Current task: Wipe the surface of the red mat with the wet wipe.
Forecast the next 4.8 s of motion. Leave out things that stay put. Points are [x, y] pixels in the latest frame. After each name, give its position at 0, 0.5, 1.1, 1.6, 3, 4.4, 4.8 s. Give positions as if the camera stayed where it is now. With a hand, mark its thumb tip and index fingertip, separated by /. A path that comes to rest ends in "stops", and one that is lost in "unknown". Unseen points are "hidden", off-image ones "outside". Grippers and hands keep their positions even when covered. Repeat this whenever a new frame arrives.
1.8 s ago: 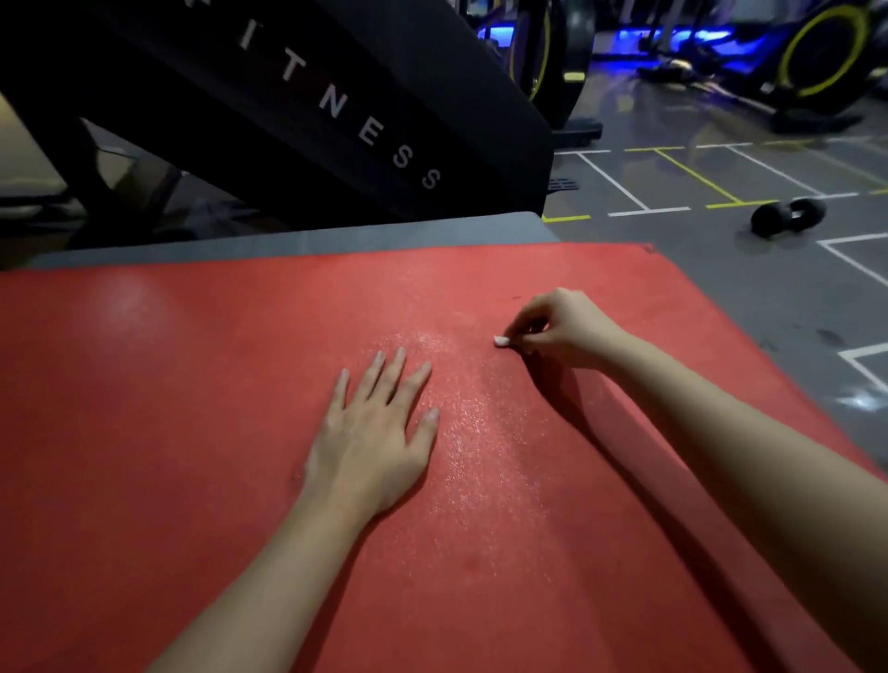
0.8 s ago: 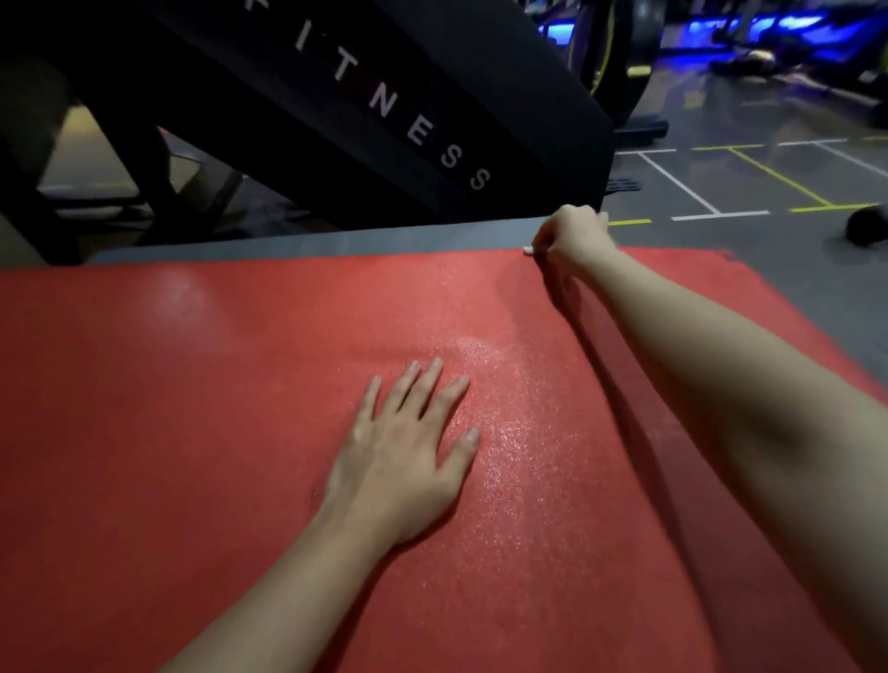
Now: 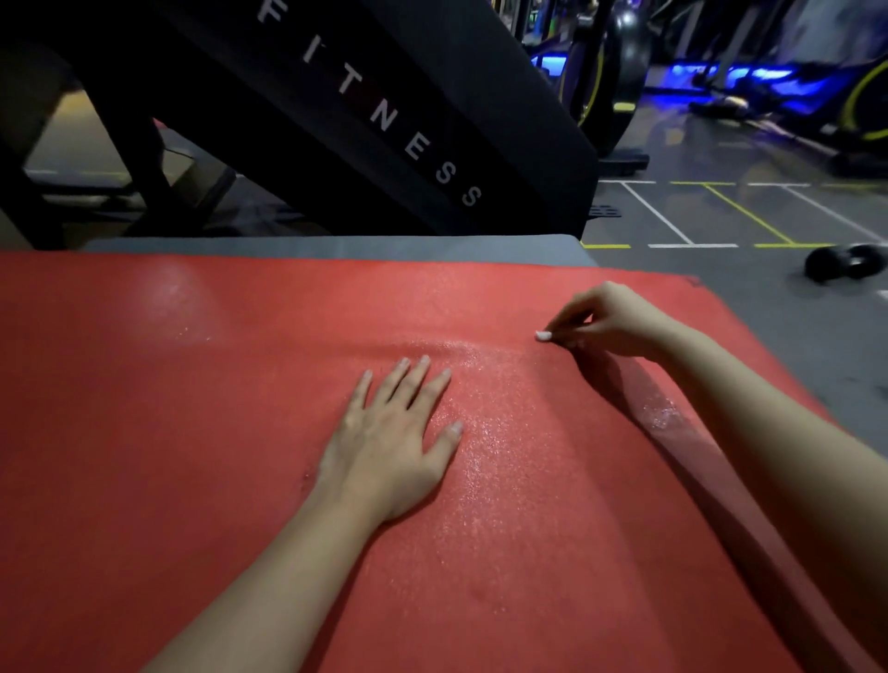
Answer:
small white wet wipe: [544, 336] [565, 371] [580, 429] outside [708, 641] [563, 323] [553, 298]
left hand: [459, 418]/[448, 359] [457, 422]/[447, 362] [454, 416]/[446, 366] [434, 450]/[432, 403] [454, 507]/[443, 453] [495, 397]/[489, 352] [496, 400]/[491, 354]
right hand: [546, 340]/[552, 336] [577, 378]/[576, 374] [589, 434]/[595, 429] outside/[659, 672] [734, 666]/[710, 628] [576, 324]/[575, 322] [552, 298]/[560, 299]

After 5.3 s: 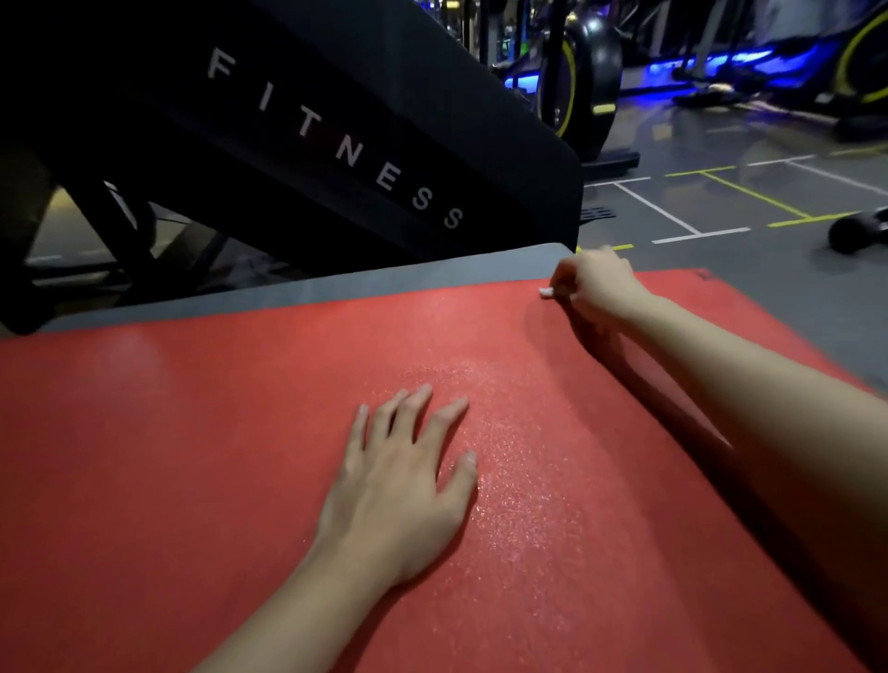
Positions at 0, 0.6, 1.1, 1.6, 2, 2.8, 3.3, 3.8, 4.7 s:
small white wet wipe: [547, 293] [577, 308] [628, 412] [691, 525] [737, 646] outside outside [813, 670] [665, 418]
left hand: [471, 451]/[463, 388] [468, 450]/[459, 388] [468, 449]/[458, 396] [466, 448]/[456, 397] [453, 464]/[442, 423] outside/[526, 611] outside/[524, 608] outside/[534, 605] [537, 481]/[524, 409]
right hand: [561, 287]/[561, 287] [578, 313]/[587, 312] [649, 416]/[642, 409] [711, 535]/[702, 527] [758, 661]/[755, 641] outside outside outside/[839, 666] [664, 415]/[680, 415]

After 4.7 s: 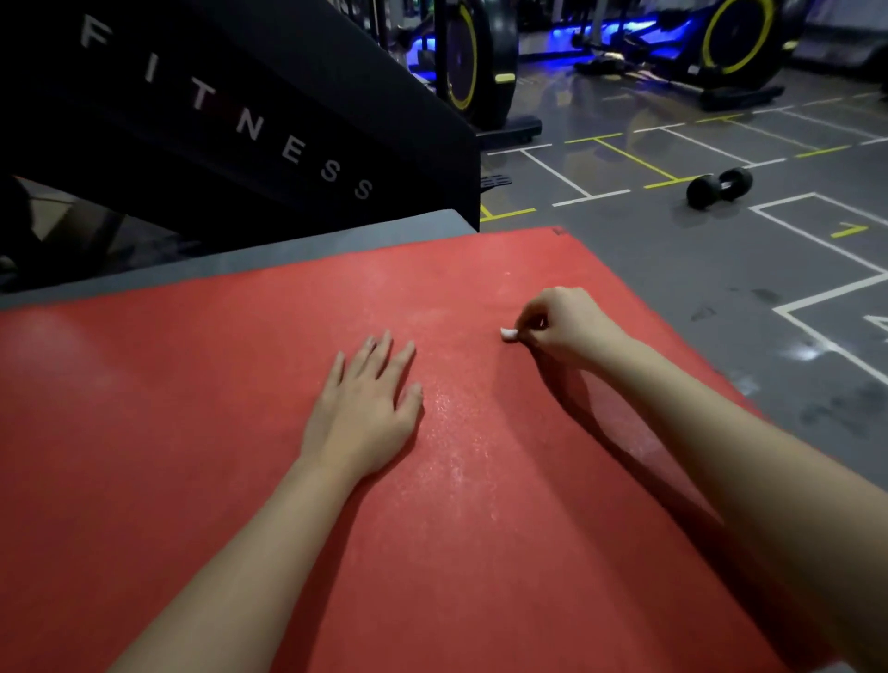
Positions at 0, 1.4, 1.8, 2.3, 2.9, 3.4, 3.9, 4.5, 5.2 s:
small white wet wipe: [509, 334] [491, 250] [510, 279] [565, 359] [633, 468] [705, 585] hidden hidden hidden
left hand: [416, 383]/[409, 337] [417, 377]/[410, 328] [416, 379]/[410, 334] [410, 384]/[403, 334] [453, 568]/[421, 496] [445, 571]/[418, 501] outside/[391, 652] outside outside
right hand: [507, 331]/[520, 331] [488, 252]/[500, 252] [524, 278]/[521, 276] [592, 363]/[580, 363] [640, 475]/[645, 470] [719, 591]/[723, 582] outside/[707, 605] outside/[659, 588] outside/[274, 639]

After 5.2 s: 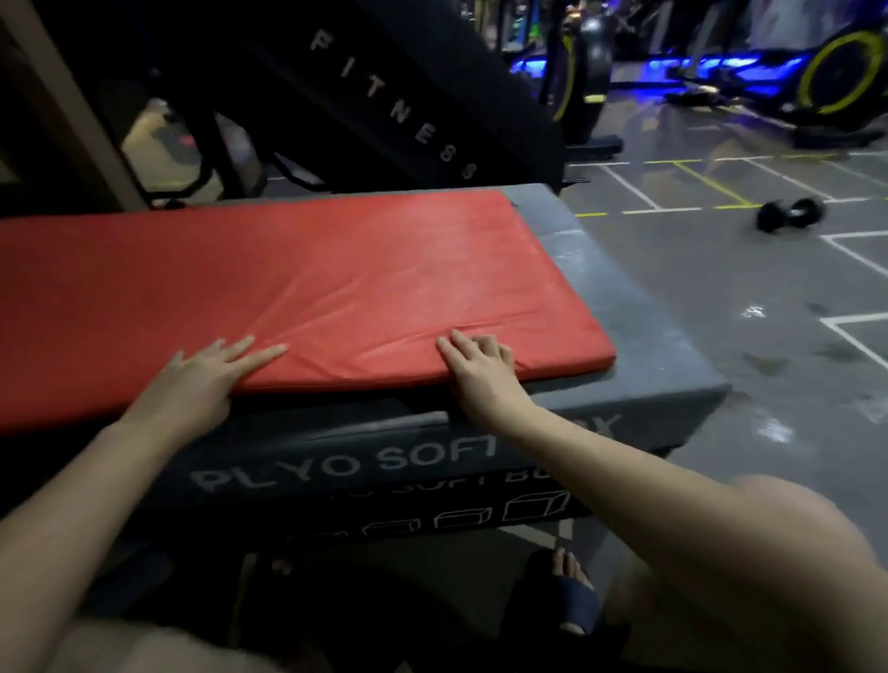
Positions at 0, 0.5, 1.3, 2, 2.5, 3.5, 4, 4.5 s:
small white wet wipe: hidden hidden [456, 370] [488, 330] [475, 308] [451, 223] [443, 213] [445, 192]
left hand: [201, 397]/[279, 336] [183, 423]/[250, 354] [394, 297]/[390, 294] [399, 247]/[389, 247] [404, 262]/[399, 242] [404, 256]/[400, 235] stops
right hand: [459, 379]/[444, 336] [448, 392]/[434, 354] [458, 368]/[456, 371] [492, 329]/[491, 325] [478, 309]/[481, 307] [453, 223]/[454, 221] [441, 215]/[451, 215] [452, 194]/[453, 194]

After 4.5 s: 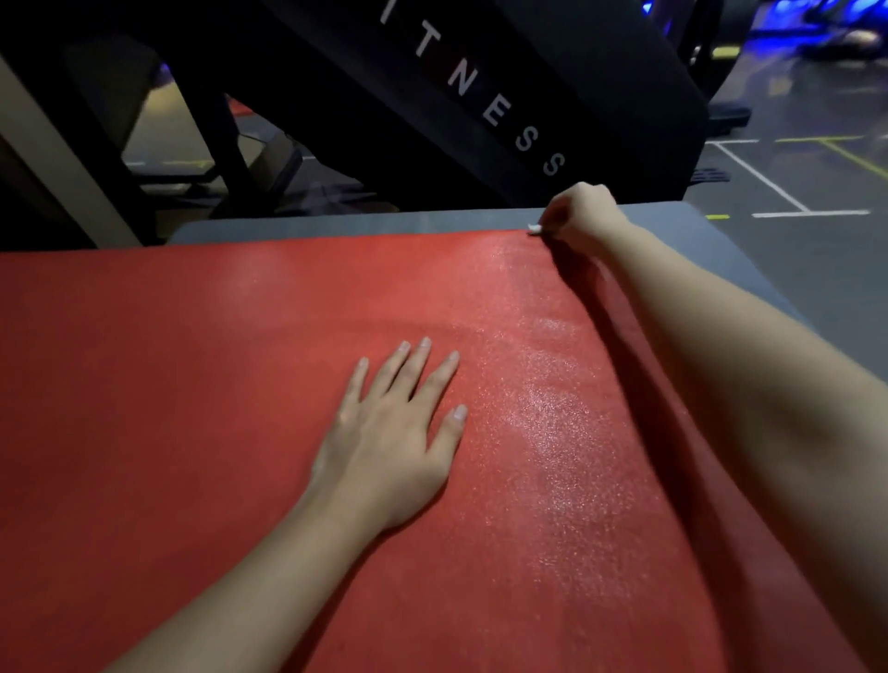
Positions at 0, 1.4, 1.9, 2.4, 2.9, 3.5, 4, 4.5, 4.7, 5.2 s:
small white wet wipe: [534, 229] [616, 437] [682, 609] outside outside outside [664, 488] [593, 335] [580, 307] [590, 308]
left hand: [459, 405]/[454, 341] [458, 403]/[452, 346] [459, 403]/[451, 347] [456, 410]/[439, 376] [521, 491]/[487, 432] [526, 494]/[495, 422] [514, 384]/[488, 337] [522, 384]/[495, 320] stops
right hand: [547, 233]/[548, 234] [654, 441]/[637, 442] [685, 614]/[698, 602] outside outside outside [675, 497]/[682, 500] [612, 334]/[612, 332] [593, 309]/[594, 308] [597, 309]/[601, 307]

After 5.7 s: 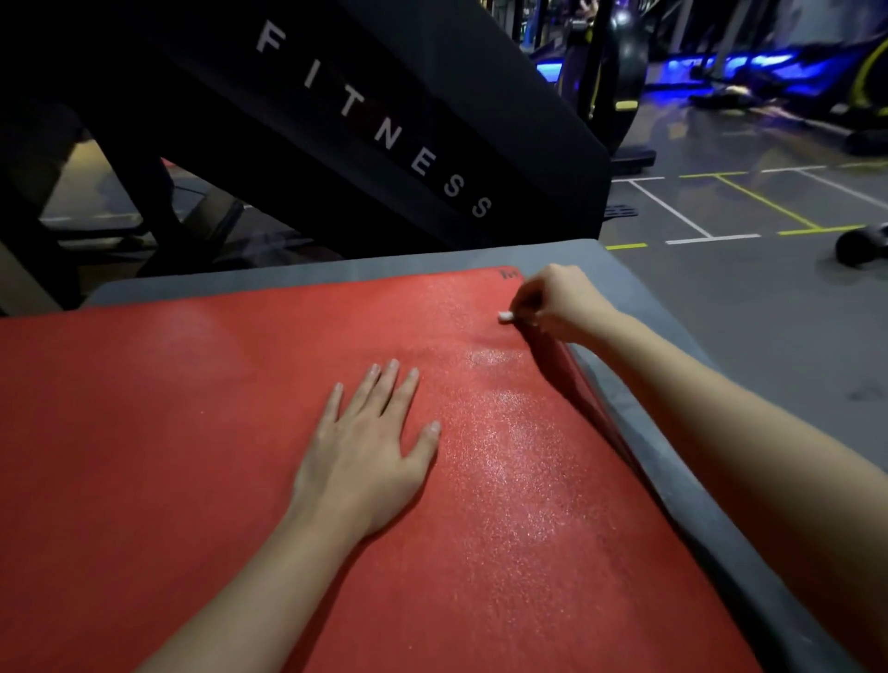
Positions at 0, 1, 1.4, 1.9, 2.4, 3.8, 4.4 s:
small white wet wipe: [505, 316] [514, 284] [532, 332] [577, 408] [663, 568] outside hidden
left hand: [435, 419]/[414, 357] [432, 417]/[411, 356] [432, 418]/[409, 360] [430, 419]/[408, 363] [434, 517]/[421, 473] outside outside
right hand: [506, 320]/[519, 318] [516, 285]/[524, 284] [535, 335]/[541, 329] [572, 411]/[586, 406] [652, 562]/[670, 553] outside outside

